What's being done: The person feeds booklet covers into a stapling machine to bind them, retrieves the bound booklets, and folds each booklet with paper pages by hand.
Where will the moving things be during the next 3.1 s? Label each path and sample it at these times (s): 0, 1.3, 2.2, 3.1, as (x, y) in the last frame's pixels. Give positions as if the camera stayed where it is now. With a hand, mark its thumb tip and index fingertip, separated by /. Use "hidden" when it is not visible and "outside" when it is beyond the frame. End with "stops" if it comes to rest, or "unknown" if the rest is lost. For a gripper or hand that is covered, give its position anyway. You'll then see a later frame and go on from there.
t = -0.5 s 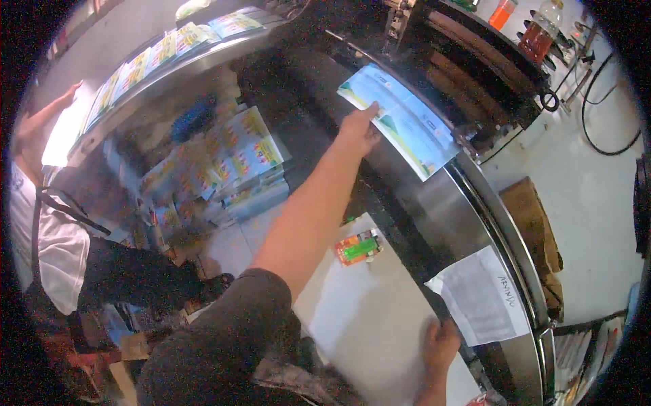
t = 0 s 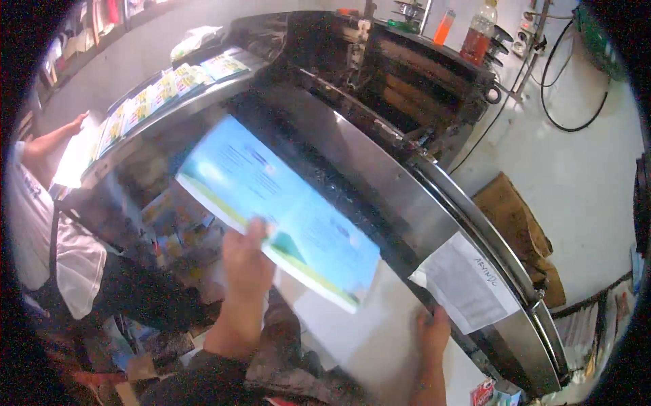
blue-covered booklet with white pages: (279, 213) (413, 359) (413, 361) (415, 349)
left hand: (261, 220)/(263, 205) (304, 252)/(299, 257) (307, 252)/(300, 256) (323, 172)/(329, 179)
right hand: (422, 313)/(433, 310) (428, 369)/(433, 354) (426, 369)/(430, 353) (425, 372)/(428, 363)

